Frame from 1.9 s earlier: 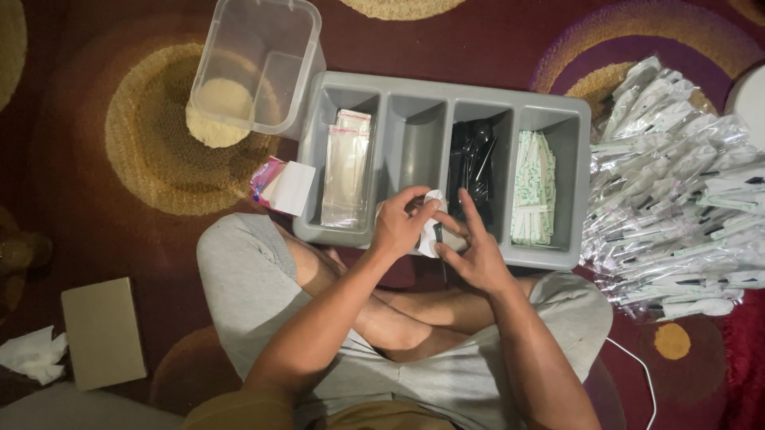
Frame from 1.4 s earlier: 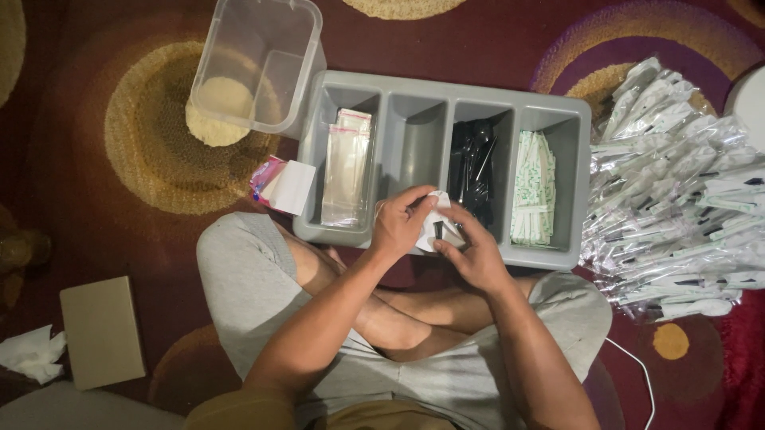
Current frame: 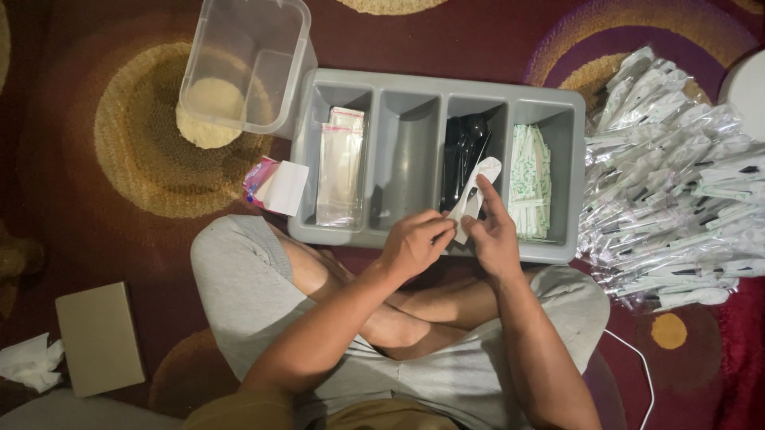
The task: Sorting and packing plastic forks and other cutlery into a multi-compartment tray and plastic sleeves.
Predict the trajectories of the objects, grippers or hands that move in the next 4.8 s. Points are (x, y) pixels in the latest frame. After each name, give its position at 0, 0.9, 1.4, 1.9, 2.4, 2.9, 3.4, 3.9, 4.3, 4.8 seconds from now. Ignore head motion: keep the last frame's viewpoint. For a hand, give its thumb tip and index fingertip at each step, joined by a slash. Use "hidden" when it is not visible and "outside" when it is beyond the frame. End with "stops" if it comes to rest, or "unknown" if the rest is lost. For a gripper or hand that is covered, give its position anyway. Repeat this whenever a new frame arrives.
black fork wrapped in white napkin: (472, 198) (478, 189) (479, 194) (487, 189) (581, 177) (646, 198) (632, 196) (569, 183) (561, 186) (572, 184)
green-printed toothpick packet: hidden hidden hidden hidden hidden hidden (544, 185) (560, 188) (553, 193) (566, 189)
left hand: (454, 227)/(457, 225) (449, 217)/(443, 219) (447, 224)/(449, 234) (453, 216)/(456, 218) (485, 209)/(480, 215) (532, 207)/(537, 204) (535, 190)/(533, 190) (542, 201)/(546, 195) (535, 208)/(535, 199) (488, 355)/(482, 333)
right hand: (468, 221)/(485, 179) (465, 214)/(496, 174) (461, 220)/(497, 177) (473, 211)/(510, 171) (557, 193)/(615, 170) (617, 209)/(670, 194) (605, 208)/(657, 191) (540, 214)/(590, 170) stops

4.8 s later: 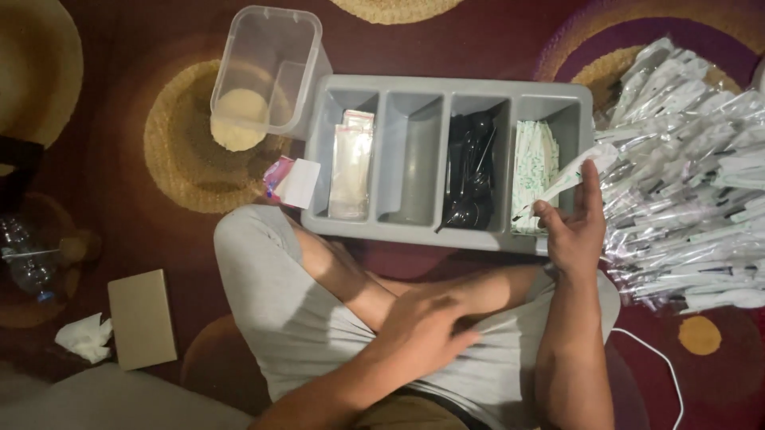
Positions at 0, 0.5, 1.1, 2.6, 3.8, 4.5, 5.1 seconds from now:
black fork wrapped in white napkin: (571, 176) (545, 178) (533, 177) (469, 194) (426, 230) (433, 222) (438, 209)
green-printed toothpick packet: (565, 182) (541, 183) (528, 184) (466, 200) (427, 237) (433, 228) (439, 215)
clear plastic sleeve: hidden hidden (359, 153) (430, 227) (401, 177) (421, 188) (429, 189)
left hand: (471, 336)/(466, 314) (371, 201)/(366, 199) (361, 171)/(356, 172) (440, 217)/(431, 184) (409, 178)/(407, 180) (424, 195)/(423, 192) (435, 211)/(431, 209)
right hand: (538, 209)/(587, 163) (521, 202)/(571, 159) (512, 205)/(554, 158) (456, 231)/(483, 175) (435, 265)/(427, 215) (437, 256)/(429, 207) (447, 244)/(463, 195)

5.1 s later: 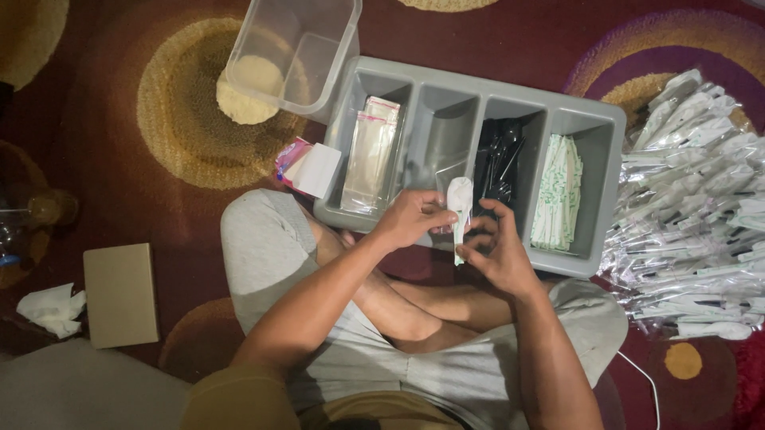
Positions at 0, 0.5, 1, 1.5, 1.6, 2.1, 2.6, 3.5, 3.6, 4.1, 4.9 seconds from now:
black fork wrapped in white napkin: (459, 215) (454, 200) (442, 183) (443, 183) (442, 183) (437, 175) (443, 174) (490, 212) (509, 208) (755, 202) hidden
green-printed toothpick packet: (459, 221) (454, 206) (443, 187) (444, 187) (443, 187) (439, 178) (445, 177) hidden hidden hidden hidden
clear plastic sleeve: (452, 193) (451, 186) (439, 177) (437, 174) (435, 173) (439, 183) (444, 186) (487, 220) (503, 215) (749, 205) hidden
left hand: (458, 218)/(452, 214) (462, 217)/(450, 223) (454, 199)/(447, 202) (458, 200)/(450, 190) (457, 202)/(448, 199) (452, 200)/(445, 199) (459, 210)/(453, 210) (459, 251)/(456, 250) (461, 258)/(458, 256) (461, 249)/(461, 248) (371, 166)/(371, 164)
right hand: (463, 251)/(485, 203) (460, 240)/(491, 195) (456, 233)/(456, 232) (460, 231)/(461, 231) (460, 232)/(460, 232) (459, 240)/(481, 218) (461, 233)/(477, 216) (491, 227)/(499, 199) (503, 222)/(519, 193) (707, 223)/outside (507, 227)/(512, 204)

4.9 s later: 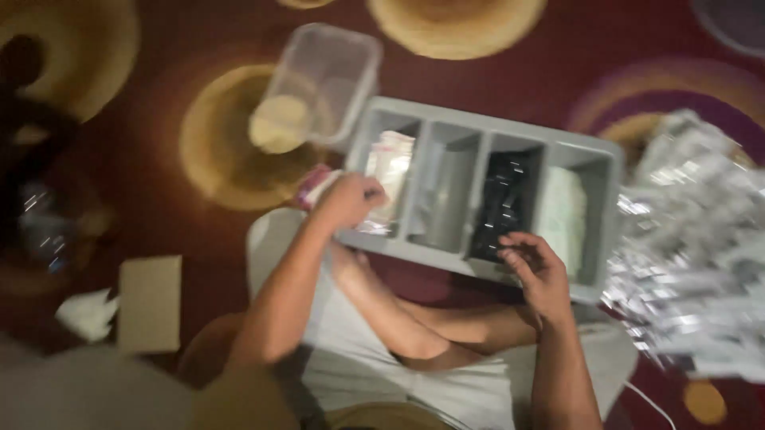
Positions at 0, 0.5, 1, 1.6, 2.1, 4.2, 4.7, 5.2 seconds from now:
white paper napkin: (337, 193) (339, 185) (337, 178) (337, 178) (321, 185) hidden hidden (283, 397)
left hand: (380, 200)/(380, 199) (342, 205)/(324, 195) (322, 183)/(323, 189) (319, 192)/(320, 194) (326, 184)/(329, 171) unknown
right hand: (508, 257)/(511, 236) (488, 249)/(486, 243) (481, 247)/(479, 241) (480, 253)/(480, 243) (472, 257)/(476, 229) unknown

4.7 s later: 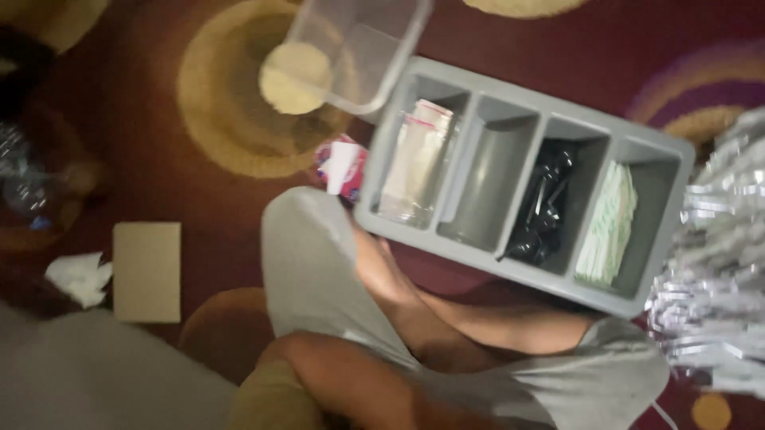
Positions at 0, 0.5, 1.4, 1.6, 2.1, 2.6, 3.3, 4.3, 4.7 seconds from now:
white paper napkin: hidden outside (107, 297) (114, 294) (90, 297) stops
white paper napkin: (341, 165) (341, 165) (341, 165) (341, 165) (341, 165) (349, 153) (514, 293) (652, 279) (580, 257)
black plastic fork: hidden hidden hidden hidden hidden hidden hidden (577, 232) (586, 280)

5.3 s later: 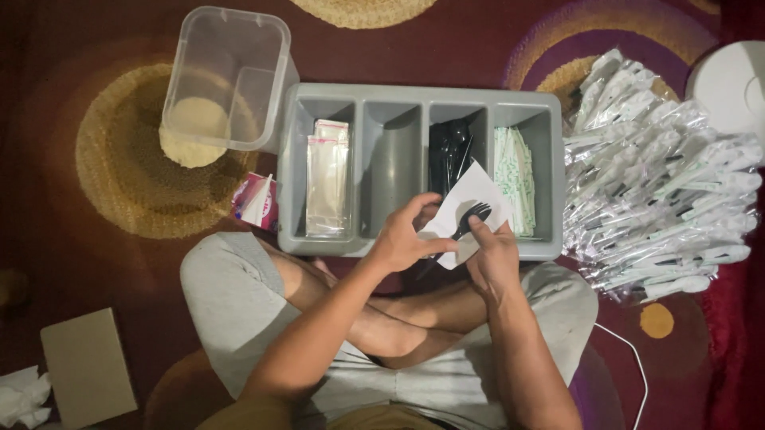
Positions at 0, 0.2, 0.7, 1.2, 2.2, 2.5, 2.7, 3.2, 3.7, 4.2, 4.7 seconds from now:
white paper napkin: (467, 215) (469, 214) (476, 220) (473, 224) (456, 208) (453, 207) (442, 216) (446, 216) (440, 218) (433, 218) (430, 223)
black plastic fork: (459, 233) (460, 232) (461, 234) (458, 238) (442, 233) (444, 235) (437, 241) stops
left hand: (461, 250)/(438, 200) (458, 255)/(439, 211) (457, 256)/(442, 252) (460, 252)/(443, 252) (455, 234)/(439, 229) (440, 215)/(420, 191) (426, 199)/(418, 185) (433, 209)/(439, 204) (428, 209)/(432, 203) (425, 208)/(419, 192) (432, 208)/(424, 197)
right hand: (475, 218)/(482, 204) (476, 216)/(482, 203) (497, 209)/(498, 199) (488, 214)/(486, 200) (456, 231)/(454, 208) (443, 237)/(447, 218) (435, 242)/(436, 225) (434, 245)/(432, 230) (432, 246)/(444, 210) (433, 245)/(462, 197) (432, 248)/(467, 194)

